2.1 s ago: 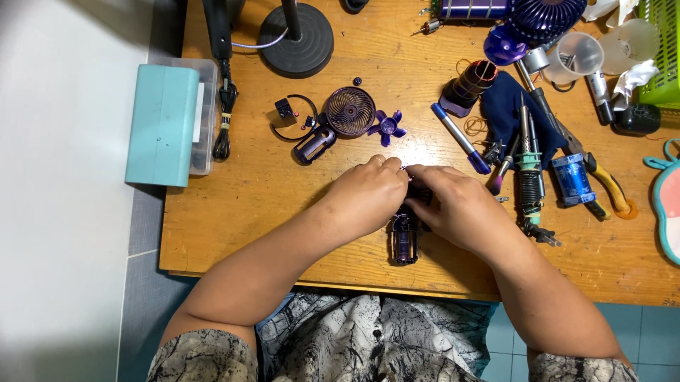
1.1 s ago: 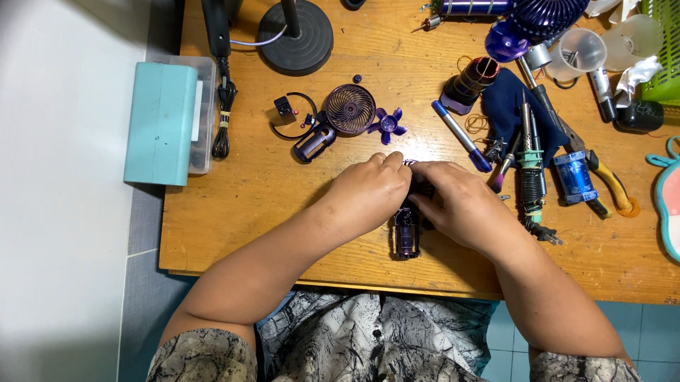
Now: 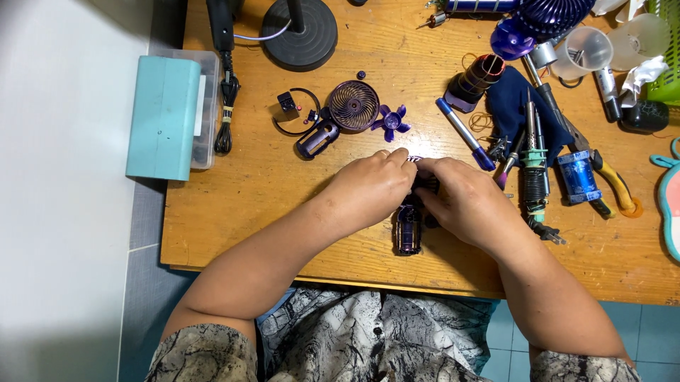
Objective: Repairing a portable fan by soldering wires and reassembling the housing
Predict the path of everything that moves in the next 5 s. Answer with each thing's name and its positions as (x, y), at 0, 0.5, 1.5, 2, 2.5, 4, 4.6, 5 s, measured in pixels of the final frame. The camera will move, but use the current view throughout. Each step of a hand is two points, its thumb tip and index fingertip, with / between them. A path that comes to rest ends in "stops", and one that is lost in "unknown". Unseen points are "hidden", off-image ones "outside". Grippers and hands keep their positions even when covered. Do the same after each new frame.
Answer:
left hand: (398, 178)/(397, 178) (401, 191)/(398, 176) (402, 187)/(405, 174) (407, 182)/(402, 178) (411, 178)/(401, 180) stops
right hand: (420, 194)/(415, 164) (419, 197)/(413, 164) (419, 189)/(419, 178) stops

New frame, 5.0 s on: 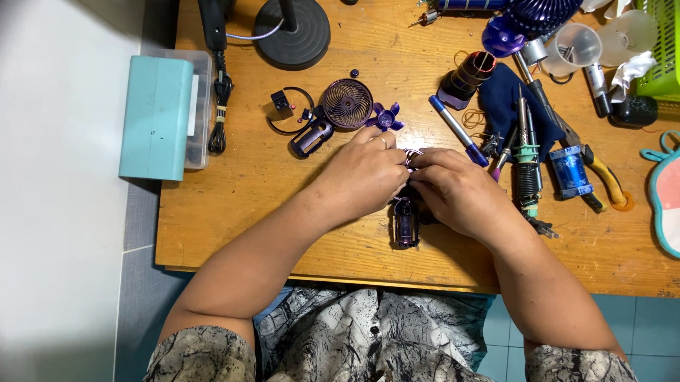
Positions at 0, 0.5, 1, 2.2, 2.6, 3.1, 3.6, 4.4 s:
left hand: (406, 177)/(394, 181) (406, 178)/(392, 183) (406, 180)/(393, 185) (356, 168)/(351, 158) (357, 171)/(348, 168) (359, 181)/(351, 168) (359, 177)/(352, 169) (358, 177)/(354, 159)
right hand: (414, 184)/(415, 179) (414, 184)/(416, 179) (416, 185)/(418, 180) (410, 186)/(410, 156) (405, 188)/(408, 164) (402, 193)/(403, 170) (401, 195)/(402, 172) (411, 175)/(413, 152)

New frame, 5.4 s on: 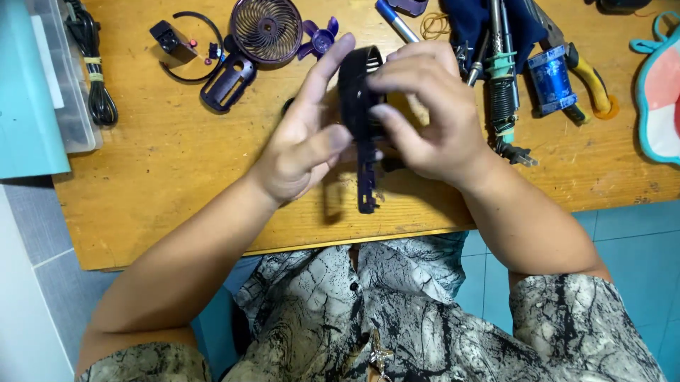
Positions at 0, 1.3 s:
purple fan housing half with grille and handle: (362, 117) (381, 117)
left hand: (345, 133)/(348, 42) (390, 145)/(385, 134)

